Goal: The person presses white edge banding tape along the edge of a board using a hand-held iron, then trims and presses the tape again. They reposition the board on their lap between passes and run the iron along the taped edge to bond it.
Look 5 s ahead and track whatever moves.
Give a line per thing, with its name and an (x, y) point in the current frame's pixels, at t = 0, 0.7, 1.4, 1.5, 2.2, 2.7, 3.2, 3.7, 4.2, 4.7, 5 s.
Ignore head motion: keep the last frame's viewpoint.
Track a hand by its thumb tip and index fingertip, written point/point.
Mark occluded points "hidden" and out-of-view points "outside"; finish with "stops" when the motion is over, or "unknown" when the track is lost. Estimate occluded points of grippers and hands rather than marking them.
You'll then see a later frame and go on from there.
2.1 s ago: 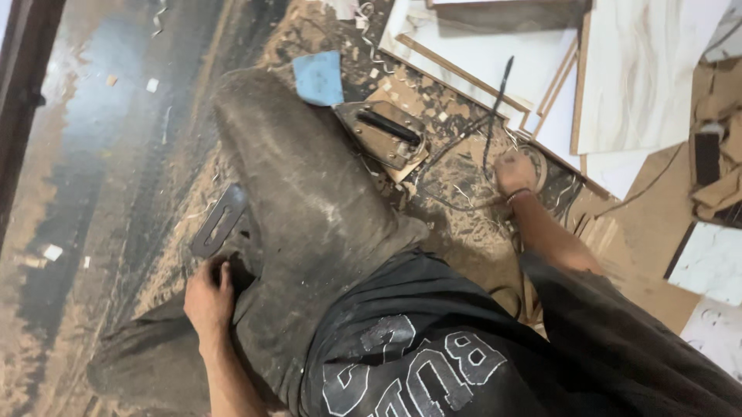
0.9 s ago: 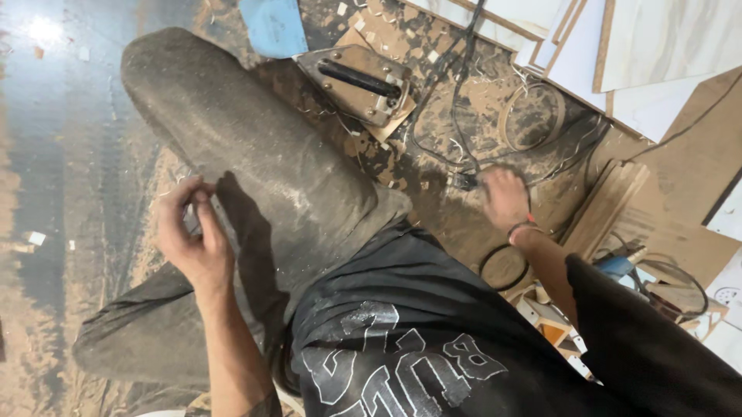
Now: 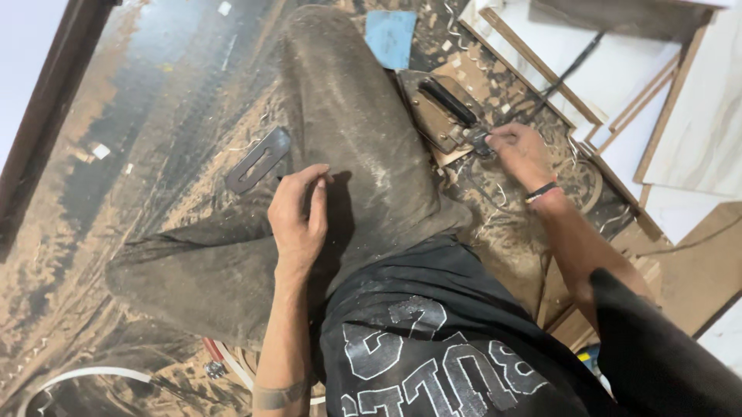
black power cord with plug: (536, 104) (496, 117) hidden hidden hidden hidden hidden hidden hidden hidden hidden
red-handled screwdriver: (212, 347) (212, 347) (212, 347) (212, 347) (208, 353) outside outside outside hidden hidden hidden
long white edge banding strip: (99, 372) (99, 372) (99, 372) (99, 372) (99, 372) outside outside outside outside (187, 373) (192, 353)
long white laminated board: (26, 58) (26, 58) (26, 58) (26, 58) (26, 58) (26, 58) (26, 58) (26, 58) (26, 58) outside outside
left hand: (321, 181)/(322, 169) (238, 169)/(218, 148) (193, 287)/(177, 283) (191, 322)/(178, 320) (231, 348)/(220, 350) outside (387, 414)/outside (225, 383)/(202, 388) (124, 322)/(124, 321) (197, 256)/(185, 251) (199, 250)/(187, 243)
right hand: (483, 134)/(487, 130) (456, 104)/(460, 104) (183, 268)/(178, 264) (191, 276)/(187, 274) (203, 274)/(199, 273) (204, 266)/(199, 267) (211, 261)/(203, 263) (229, 248)/(224, 248) (249, 169)/(247, 163) (108, 60)/(37, 6) (128, 72)/outside

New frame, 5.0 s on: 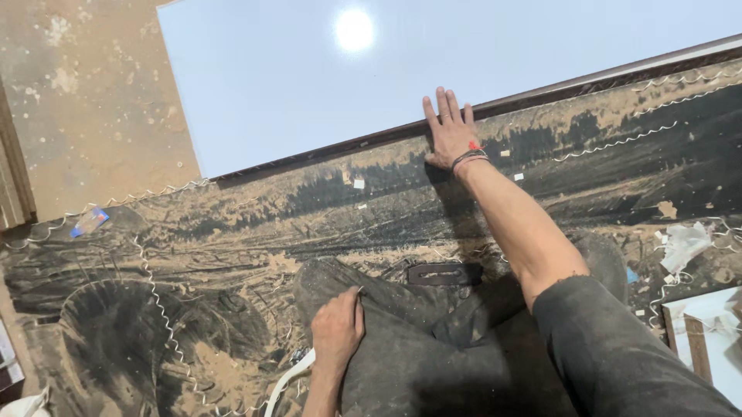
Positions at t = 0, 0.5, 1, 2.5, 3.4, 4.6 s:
long white edge banding strip: (288, 376) (332, 257) (318, 277) outside hidden (431, 312)
long white laminated board: (464, 64) (448, 89) (457, 101) (486, 317) (510, 315) (583, 399)
left hand: (358, 301)/(355, 289) (363, 198)/(366, 163) (355, 180)/(362, 143) (287, 341)/(286, 299) (383, 341)/(407, 320) (391, 308)/(392, 285)
right hand: (422, 159)/(422, 91) (424, 215)/(417, 154) (449, 257)/(455, 224) (476, 303)/(457, 293) (421, 329)/(421, 276) (659, 281)/(660, 255)

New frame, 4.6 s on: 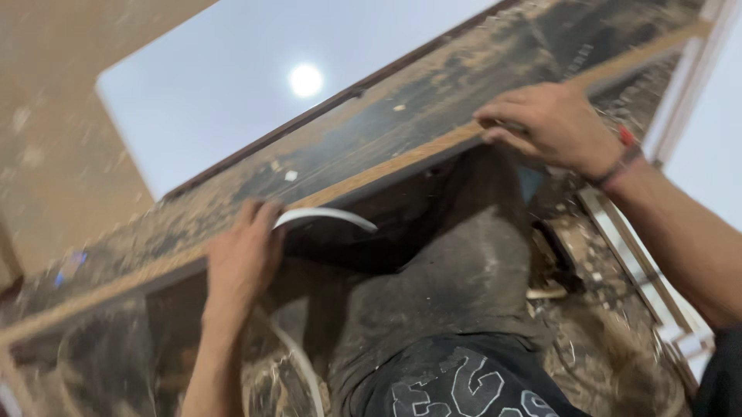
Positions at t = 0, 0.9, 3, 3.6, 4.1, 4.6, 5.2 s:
red-handled screwdriver: hidden hidden (340, 416) outside hidden hidden hidden
long white edge banding strip: (319, 213) (354, 184) hidden hidden (330, 191) (327, 199) (365, 138)
long white laminated board: (365, 185) (329, 211) hidden hidden (276, 226) (333, 202) (257, 215)
left hand: (288, 220)/(284, 202) (329, 203)/(321, 184) (313, 400)/(322, 406) outside (258, 295)/(231, 286) (292, 221)/(282, 211) (282, 196)/(272, 179)
right hand: (480, 138)/(474, 119) (394, 187)/(387, 165) unknown

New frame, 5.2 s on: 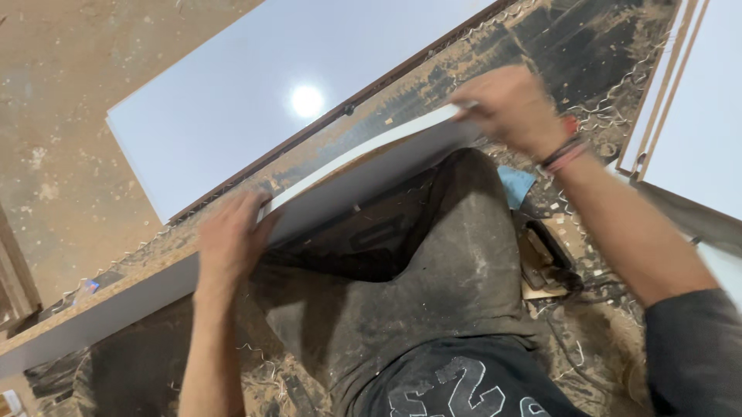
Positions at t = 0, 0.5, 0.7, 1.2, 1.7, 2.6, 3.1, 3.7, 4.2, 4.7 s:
metal iron with black handle: (545, 255) (545, 255) (545, 255) (546, 251) (604, 132) (470, 97) (377, 128) (291, 174) (313, 156) (315, 155)
black power cord with plug: (603, 284) (603, 284) (603, 284) (603, 284) (673, 221) (555, 184) (449, 217) (409, 262) stops
long white edge banding strip: (354, 153) (355, 165) (363, 153) (365, 155) (357, 155) (314, 177) (335, 143) (254, 188) (258, 188) (270, 185)
long white laminated board: (255, 232) (262, 238) (271, 231) (275, 231) (268, 233) (253, 233) (238, 240) (229, 236) (236, 229) (240, 234)
left hand: (279, 212)/(268, 197) (468, 113)/(472, 94) (467, 110)/(472, 102) (467, 110)/(467, 104) (468, 105)/(465, 102) (406, 130)/(398, 129) (320, 158)/(314, 150) (239, 201)/(225, 204) (230, 209)/(217, 209) (233, 212)/(219, 210)
right hand: (449, 115)/(448, 105) (499, 94)/(498, 73) (551, 81)/(558, 60) (527, 224)/(529, 227) (633, 82)/(625, 104) (445, 26)/(460, 35) (347, 60)/(368, 65) (243, 112)/(273, 109) (297, 109)/(298, 91) unknown

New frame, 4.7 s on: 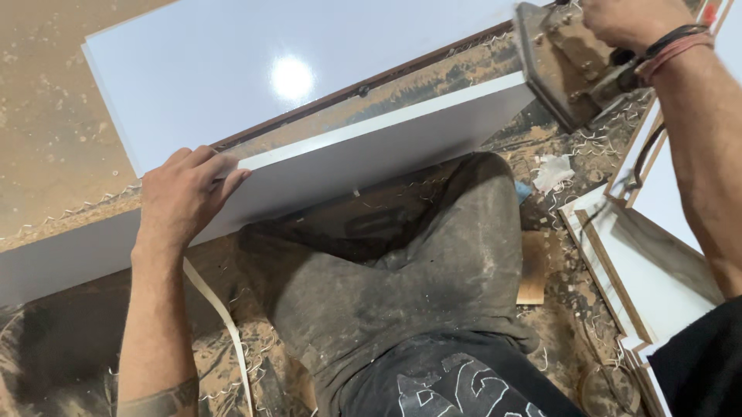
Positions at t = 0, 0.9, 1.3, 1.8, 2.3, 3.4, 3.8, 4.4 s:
metal iron with black handle: (373, 121) (372, 121) (592, 60) (416, 112) (329, 142) (407, 121) (323, 151) hidden
black power cord with plug: (498, 232) (498, 239) (628, 164) (517, 193) (476, 244) (514, 195) (466, 249) hidden
long white edge banding strip: (290, 151) (269, 158) (285, 155) (275, 164) (261, 167) (275, 164) (257, 169) (281, 161)
long white laminated board: (249, 197) (245, 197) (251, 200) (254, 199) (247, 202) (254, 198) (245, 203) (283, 187)
left hand: (246, 172)/(229, 167) (233, 177)/(220, 170) (233, 180)/(216, 173) (235, 187)/(220, 179) (234, 183)/(219, 176) (234, 183)/(218, 180) (235, 185)/(217, 178) (207, 197)/(196, 190)

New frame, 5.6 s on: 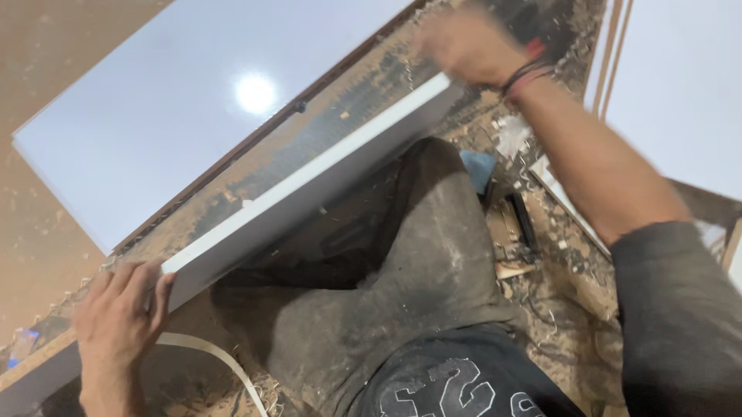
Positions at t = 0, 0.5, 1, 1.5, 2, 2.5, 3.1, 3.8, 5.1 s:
long white edge banding strip: (238, 220) (281, 196) (249, 222) (284, 192) (239, 217) (246, 210) (244, 215) (250, 219) (238, 252)
long white laminated board: (209, 257) (207, 266) (202, 269) (251, 225) (213, 261) (215, 260) (211, 268) (215, 264) hidden
left hand: (167, 275)/(155, 267) (176, 272)/(159, 269) (181, 271)/(165, 268) (175, 282)/(159, 266) (172, 273)/(157, 268) (173, 270)/(158, 267) (175, 271)/(160, 268) (176, 277)/(163, 271) (352, 260)/(360, 244)
right hand: (434, 43)/(440, 56) (161, 238)/(165, 205) (407, 33)/(415, 56) (180, 291)/(134, 246) (455, 8)/outside (488, 44)/(487, 52) (482, 47)/(489, 41) (489, 10)/(492, 13) unknown

